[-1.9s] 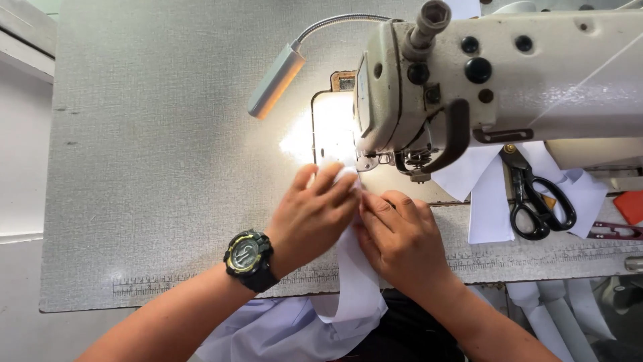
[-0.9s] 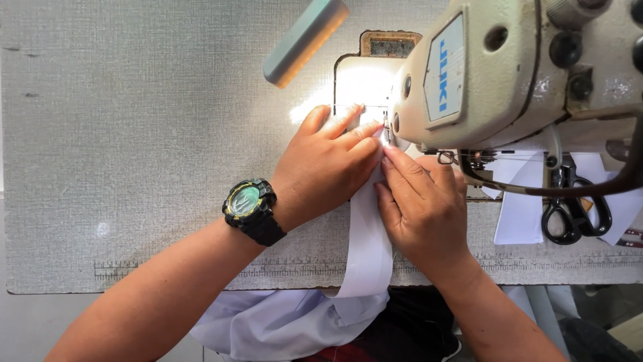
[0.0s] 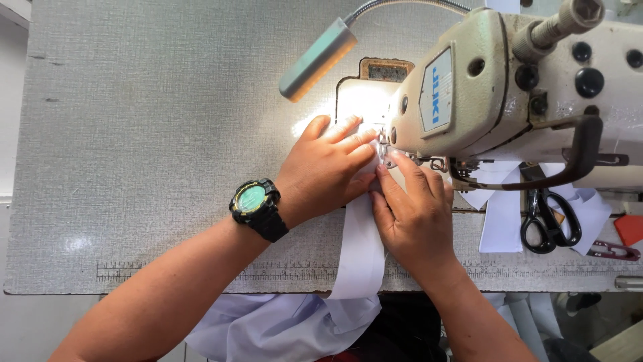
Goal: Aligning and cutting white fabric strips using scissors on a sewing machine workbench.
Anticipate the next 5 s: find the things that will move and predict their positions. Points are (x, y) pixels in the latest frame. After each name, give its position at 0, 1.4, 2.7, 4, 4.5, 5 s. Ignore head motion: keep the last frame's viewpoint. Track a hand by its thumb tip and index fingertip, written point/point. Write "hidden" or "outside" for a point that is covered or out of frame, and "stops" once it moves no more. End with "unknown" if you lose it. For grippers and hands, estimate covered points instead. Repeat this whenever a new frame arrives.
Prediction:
long white fabric strip: (362, 246) (385, 220) (352, 306) (390, 256) (358, 259) (355, 249)
left hand: (370, 178)/(373, 154) (391, 276)/(391, 290) (360, 299)/(356, 317) (344, 144)/(403, 169) (373, 206)/(375, 166) (366, 221)/(368, 186)
right hand: (373, 191)/(382, 166) (389, 182)/(387, 167) (387, 219)/(377, 200) (408, 264)/(410, 253) (378, 269)/(369, 263) (376, 264)/(366, 256)

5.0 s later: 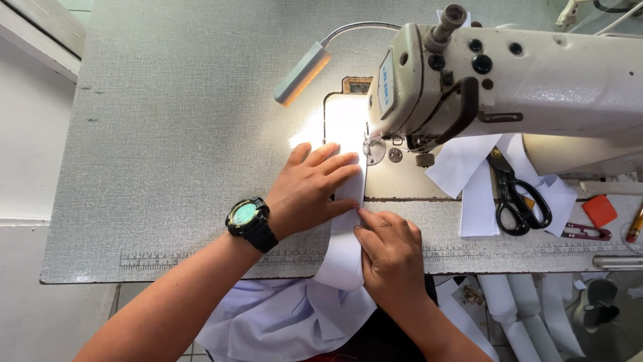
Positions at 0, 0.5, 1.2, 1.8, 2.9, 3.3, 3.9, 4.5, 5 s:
long white fabric strip: (347, 226) (352, 224) (354, 222) (365, 235) (354, 225) (354, 225) (353, 232) (355, 203) (360, 203)
left hand: (355, 203)/(354, 173) (362, 175)/(353, 130) (357, 284)/(354, 291) (351, 214)/(387, 250) (355, 190)/(355, 186) (357, 187)/(350, 172) (355, 237)/(355, 194) (358, 194)/(353, 156) (349, 262)/(325, 218)
right hand: (365, 237)/(356, 231) (362, 202)/(363, 203) (379, 219)/(367, 205) (394, 262)/(381, 250) (369, 273)/(363, 267) (368, 274)/(361, 265) (369, 270)/(362, 261) (368, 229)/(365, 221) (377, 219)/(370, 215)

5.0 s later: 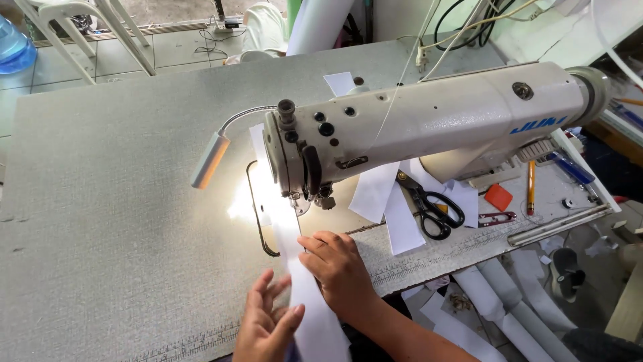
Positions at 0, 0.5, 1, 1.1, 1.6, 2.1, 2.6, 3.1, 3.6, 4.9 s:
long white fabric strip: (293, 251) (290, 253) (290, 256) (291, 260) (299, 267) (288, 262) (287, 251) (279, 215) (275, 193) (276, 204)
left hand: (298, 310)/(270, 274) (320, 334)/(323, 330) (315, 339)/(320, 337) (319, 337)/(317, 345) (271, 222)/(316, 232) (277, 241)/(257, 214) (298, 273)/(291, 236) (288, 247)/(280, 224) (296, 256)/(291, 245) (284, 255)/(296, 250)
right hand: (312, 262)/(305, 260) (308, 265)/(302, 261) (315, 297)/(303, 288) (315, 312)/(303, 297) (322, 305)/(318, 295) (313, 318)/(310, 311) (308, 304)/(307, 293) (309, 261)/(302, 257) (304, 258)/(309, 234) (520, 153)/(543, 137)

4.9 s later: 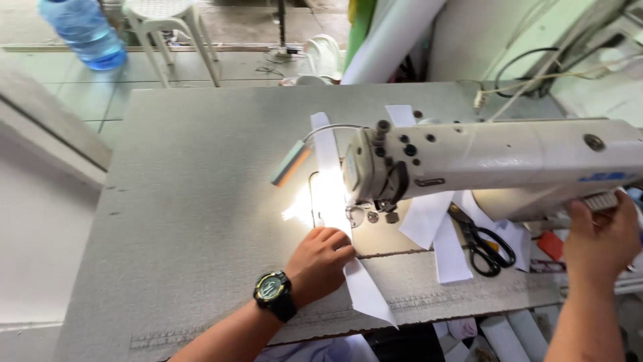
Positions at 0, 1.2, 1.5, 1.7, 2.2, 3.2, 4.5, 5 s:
long white fabric strip: (336, 213) (339, 225) (340, 223) (341, 224) (342, 225) (335, 224) (333, 184) (330, 189)
left hand: (336, 261)/(349, 258) (334, 257)/(347, 254) (341, 262)/(353, 258) (341, 261)/(353, 258) (343, 264)/(352, 263) (341, 287)/(351, 255) (341, 242)/(347, 240) (347, 244)/(347, 241)
right hand: (579, 204)/(606, 191) (352, 253)/(349, 249) (354, 254)/(349, 241) (356, 254)/(353, 249) (357, 256)/(356, 251) (353, 271)/(351, 267) (358, 246)/(351, 231) (358, 251)/(348, 241)

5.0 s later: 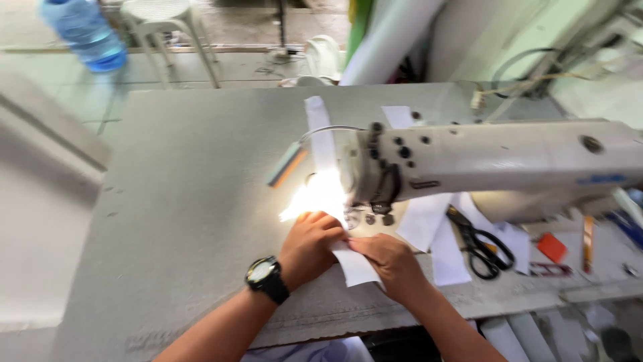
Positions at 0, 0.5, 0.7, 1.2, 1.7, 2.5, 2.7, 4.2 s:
long white fabric strip: (330, 191) (327, 192) (329, 196) (330, 194) (331, 196) (332, 204) (330, 204) (329, 166)
left hand: (346, 246)/(346, 243) (334, 246)/(342, 247) (338, 251)/(342, 248) (343, 252)/(349, 246) (341, 252)/(349, 247) (335, 279)/(344, 260) (334, 284)/(345, 260) (327, 240)/(345, 241)
right hand: (357, 254)/(348, 243) (352, 257)/(345, 251) (352, 258)/(346, 252) (355, 260)/(349, 252) (357, 261)/(349, 255) (357, 283)/(348, 264) (355, 287)/(345, 267) (357, 243)/(350, 240)

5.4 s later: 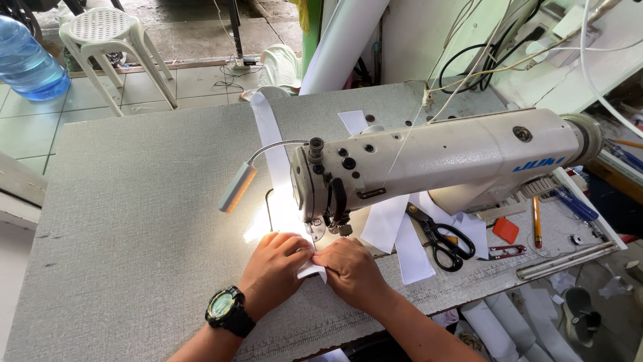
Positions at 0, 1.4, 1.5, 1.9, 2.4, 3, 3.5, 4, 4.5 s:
long white fabric strip: (281, 184) (279, 180) (276, 174) (274, 172) (273, 174) stops
left hand: (300, 263)/(312, 256) (301, 276)/(303, 252) (301, 272)/(301, 251) (309, 253)/(299, 251) (312, 256)/(299, 252) (306, 259)/(300, 252) (302, 267)/(301, 255) stops
right hand: (312, 265)/(309, 261) (314, 265)/(304, 257) (313, 262)/(306, 254) (309, 253)/(308, 247) (315, 255)/(303, 245) (314, 258)/(302, 252) (311, 260)/(304, 258) stops

